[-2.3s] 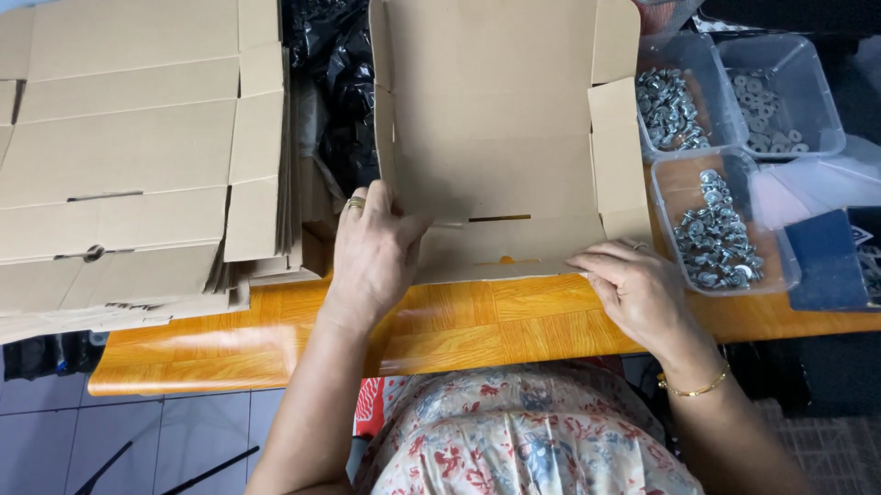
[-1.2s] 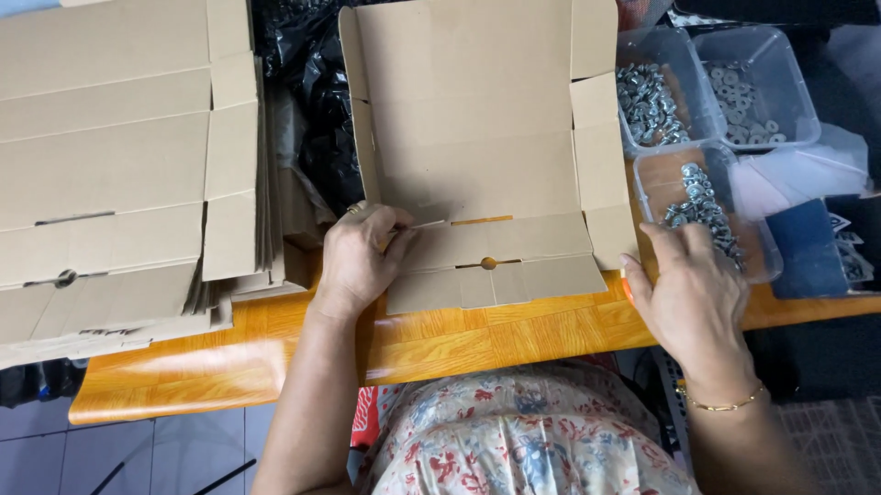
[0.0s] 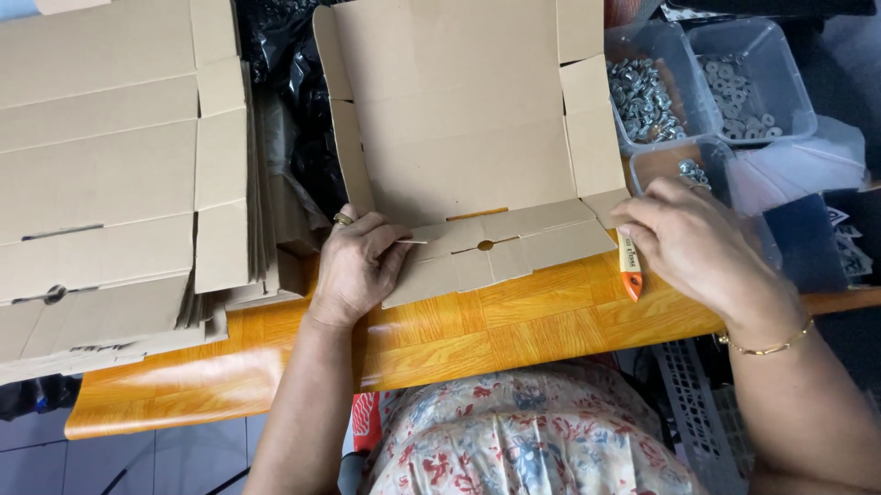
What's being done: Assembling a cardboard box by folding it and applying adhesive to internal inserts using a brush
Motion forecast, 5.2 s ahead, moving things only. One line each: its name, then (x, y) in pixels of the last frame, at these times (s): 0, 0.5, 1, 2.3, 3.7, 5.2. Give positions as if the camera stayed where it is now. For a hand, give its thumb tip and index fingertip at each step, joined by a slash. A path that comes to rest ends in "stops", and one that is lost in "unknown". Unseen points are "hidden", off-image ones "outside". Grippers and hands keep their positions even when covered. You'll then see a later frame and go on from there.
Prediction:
folding brown cardboard box: (465, 146) (469, 148) (466, 146) (467, 141) (460, 124) (470, 128)
left hand: (410, 237)/(409, 236) (413, 270)/(393, 237) (409, 244)/(404, 222) (459, 328)/(424, 236) (410, 221)/(390, 200) (432, 252)/(421, 208)
right hand: (629, 229)/(614, 218) (657, 218)/(632, 201) (535, 221)/(540, 216) (551, 293)/(551, 248) (557, 180)/(558, 188) (533, 244)/(513, 215)

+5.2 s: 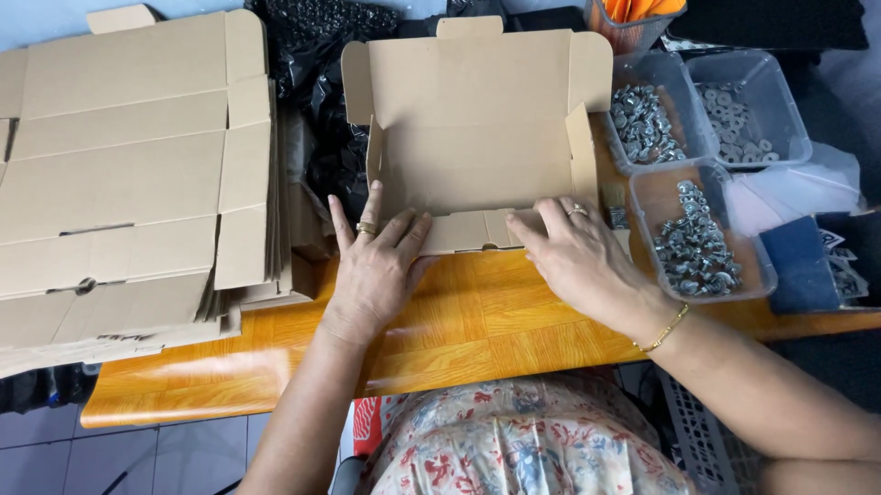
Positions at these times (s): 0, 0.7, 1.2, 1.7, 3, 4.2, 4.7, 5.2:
folding brown cardboard box: (476, 144) (476, 143) (476, 143) (477, 142) (481, 161) (488, 192) stops
left hand: (437, 260)/(428, 218) (457, 250)/(457, 248) (459, 246)/(458, 245) (460, 251)/(462, 250) (505, 269)/(477, 231) (490, 247)/(473, 202) (520, 264)/(457, 244) (494, 270)/(462, 239)
right hand: (534, 256)/(516, 228) (515, 247)/(523, 244) (519, 246)/(524, 235) (491, 258)/(495, 249) (549, 265)/(544, 267) (541, 139)/(560, 138) (551, 113)/(563, 112) (552, 128)/(570, 131)

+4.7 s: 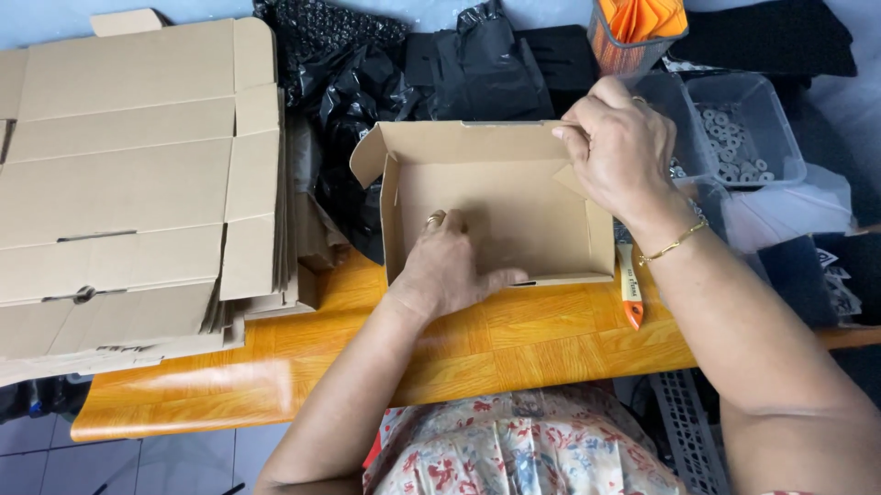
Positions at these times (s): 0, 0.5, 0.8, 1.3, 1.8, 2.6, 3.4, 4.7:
folding brown cardboard box: (493, 195) (494, 200) (494, 205) (496, 201) (498, 197) (498, 166) (495, 157) (492, 153)
left hand: (526, 279)/(461, 257) (498, 284)/(466, 251) (503, 281)/(469, 248) (503, 284)/(462, 242) (514, 292)/(475, 214) (516, 264)/(462, 219) (472, 265)/(461, 218) (415, 184)/(402, 146)
right hand: (559, 131)/(571, 130) (561, 145)/(578, 149) (570, 159)/(583, 155) (574, 143)/(573, 147) (606, 145)/(604, 139) (600, 108)/(603, 66) (544, 251)/(539, 256) (539, 264)/(548, 250)

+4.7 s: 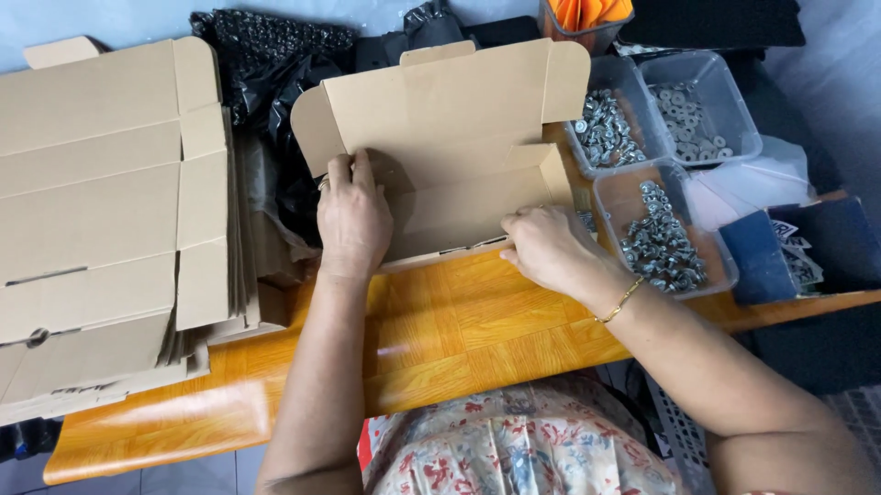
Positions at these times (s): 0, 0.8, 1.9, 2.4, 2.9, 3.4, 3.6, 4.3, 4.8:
black pad with white printed adhesive backing: (709, 22) (726, 16) (727, 12) (733, 11) (637, 40) (608, 96) (555, 108) (483, 218) (471, 273)
left hand: (378, 191)/(360, 155) (408, 144)/(406, 139) (450, 151)/(451, 151) (481, 145)/(487, 146) (587, 59)/(610, 79) (524, 117)/(535, 112) (484, 135)/(487, 119) (372, 269)/(376, 247) (394, 301)/(388, 277)
right hand: (509, 261)/(516, 247) (654, 50)/(652, 31) (656, 35)/(658, 55) (672, 12)/(678, 20) (626, 57)/(638, 58) (551, 134)/(553, 120) (585, 100)/(607, 53) (588, 184)/(602, 183) (551, 279)/(552, 261)

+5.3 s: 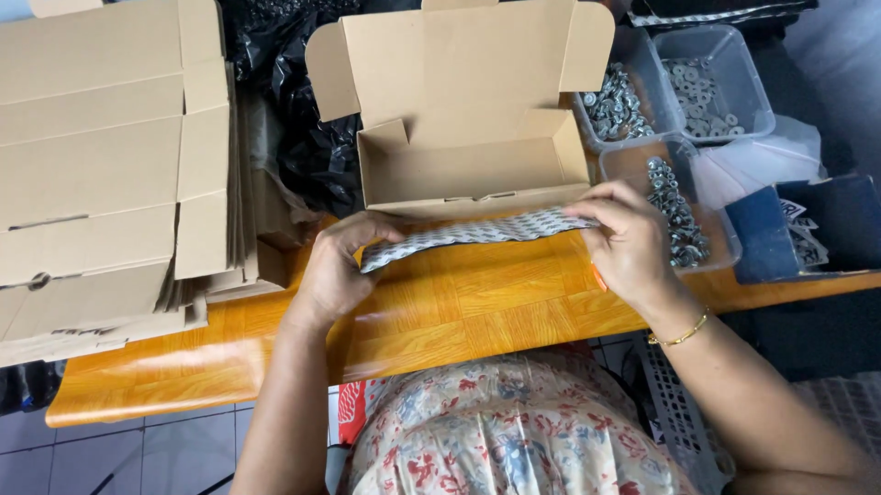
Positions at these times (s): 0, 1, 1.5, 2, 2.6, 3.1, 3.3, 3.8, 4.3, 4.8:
black pad with white printed adhesive backing: (476, 232) (471, 264) stops
paintbrush with orange-tipped handle: (597, 275) (597, 275) (594, 237) (580, 256) (621, 229) (554, 244) (564, 237) (621, 224) (583, 254) (551, 253)
left hand: (389, 262)/(405, 240) (420, 278)/(409, 238) (421, 287)/(407, 241) (416, 280)/(407, 237) (419, 281)/(413, 253) (417, 280)/(415, 251) stops
right hand: (580, 220)/(563, 213) (591, 260)/(579, 236) (594, 271)/(584, 251) (594, 275)/(590, 259) (632, 242)/(619, 226) (575, 255)/(567, 256) (576, 250)/(571, 247) (642, 240)/(634, 225) (608, 264)/(595, 259) (578, 261)/(564, 253)

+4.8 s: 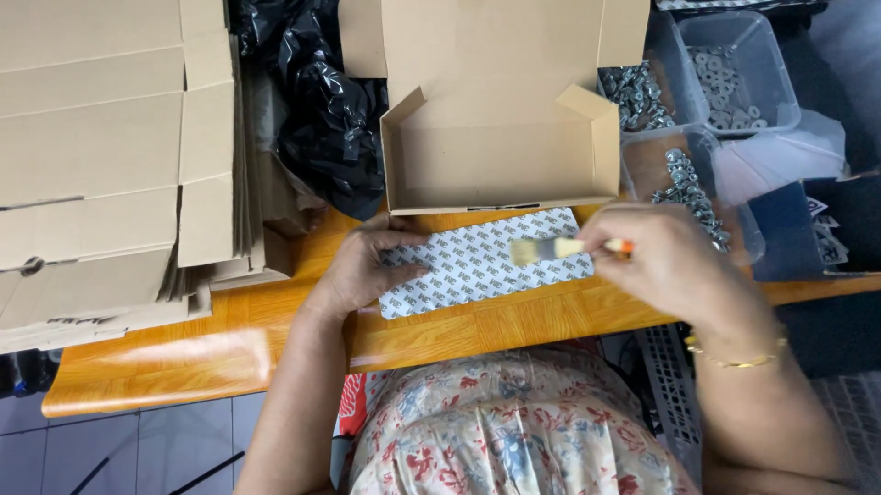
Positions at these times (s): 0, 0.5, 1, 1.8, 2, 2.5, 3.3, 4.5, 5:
black pad with white printed adhesive backing: (486, 261) (483, 261) (484, 261) (491, 260) (483, 262) (523, 274) (477, 263) stops
paintbrush with orange-tipped handle: (570, 247) (568, 265) (575, 267) (652, 225) (562, 250) (727, 212) (539, 236) (594, 259) (503, 269)
left hand: (426, 272)/(430, 240) (426, 271)/(429, 240) (425, 270)/(428, 244) (432, 338)/(435, 244) (411, 324)/(427, 244) (428, 282)/(418, 299) (404, 249)/(409, 236) (410, 262)/(410, 236) (403, 253)/(411, 232)
right hand: (597, 257)/(583, 248) (592, 282)/(584, 277) (601, 281)/(593, 279) (676, 239)/(669, 233) (583, 274)/(576, 266) (762, 236)/(760, 232) (551, 252)/(550, 249) (603, 253)/(600, 246) (517, 270)/(516, 266)

